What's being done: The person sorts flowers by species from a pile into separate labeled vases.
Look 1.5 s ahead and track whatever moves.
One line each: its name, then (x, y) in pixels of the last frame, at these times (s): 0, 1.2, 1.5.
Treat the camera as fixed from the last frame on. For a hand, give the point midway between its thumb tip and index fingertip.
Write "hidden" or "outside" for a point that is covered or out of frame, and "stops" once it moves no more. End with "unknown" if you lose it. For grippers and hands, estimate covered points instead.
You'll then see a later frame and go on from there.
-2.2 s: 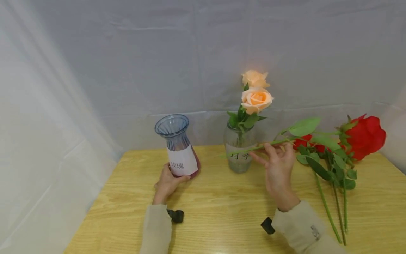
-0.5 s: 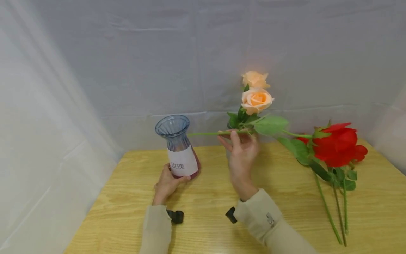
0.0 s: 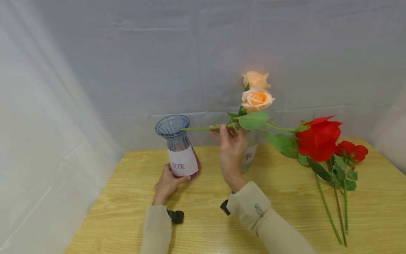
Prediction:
red rose with leafy stem: (266, 125) (220, 85) hidden
right hand: (218, 122) (188, 113) unknown

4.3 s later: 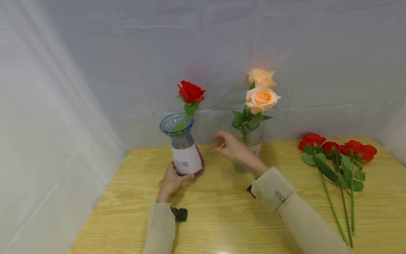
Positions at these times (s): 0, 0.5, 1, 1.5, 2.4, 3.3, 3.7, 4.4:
right hand: (207, 144) (216, 149) (226, 155) (236, 160) (263, 163) (292, 168) (304, 171) (318, 179)

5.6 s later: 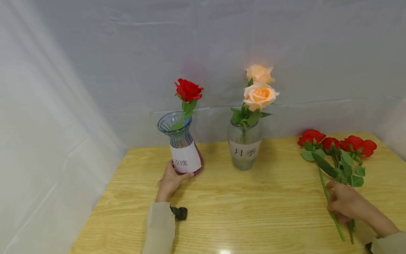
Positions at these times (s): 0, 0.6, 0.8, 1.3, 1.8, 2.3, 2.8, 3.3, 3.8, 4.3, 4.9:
red rose with leafy stem: (318, 162) (314, 159) (312, 156) (310, 148) (317, 139) (323, 134) (330, 132) (335, 128) (337, 129) (331, 127) (331, 126)
right hand: (317, 194) (317, 192) (316, 190) (316, 184) (316, 178) (315, 171) (312, 169) (308, 165) (303, 162) (296, 158) (288, 154)

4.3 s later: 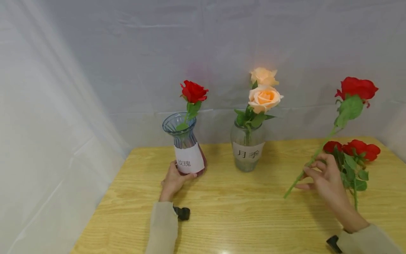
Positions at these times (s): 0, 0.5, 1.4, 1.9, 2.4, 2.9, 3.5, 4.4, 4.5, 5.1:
red rose with leafy stem: (336, 129) (336, 128) (329, 129) (321, 128) (318, 126) (312, 126) (307, 125) (295, 120) (292, 119) (276, 110)
right hand: (299, 160) (291, 156) (284, 153) (278, 150) (271, 146) (261, 140) (251, 133) (236, 125) (234, 123) (221, 116)

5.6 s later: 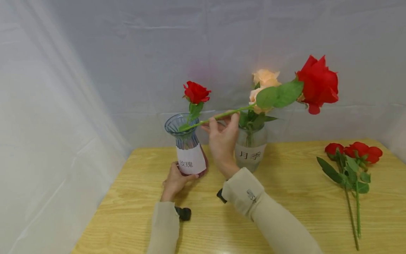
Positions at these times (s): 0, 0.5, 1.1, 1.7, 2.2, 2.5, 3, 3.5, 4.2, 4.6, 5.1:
red rose with leafy stem: (261, 103) (239, 91) (213, 92) (208, 89) (216, 90) (214, 89) (209, 95) (211, 92) (222, 79) (200, 97) (196, 105)
right hand: (209, 115) (199, 114) (190, 117) (188, 122) (198, 111) (200, 106) (195, 113) (198, 110) (206, 97) (193, 112) (190, 121)

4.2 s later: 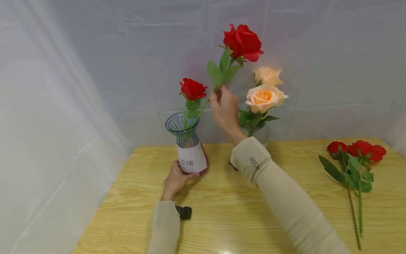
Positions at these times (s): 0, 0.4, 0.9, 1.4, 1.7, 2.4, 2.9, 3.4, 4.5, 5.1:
red rose with leafy stem: (223, 77) (201, 95) (197, 103) (196, 106) stops
right hand: (206, 96) (194, 111) (191, 120) (193, 118) (194, 119) (207, 129) (216, 135) (219, 142) (232, 151) (244, 154)

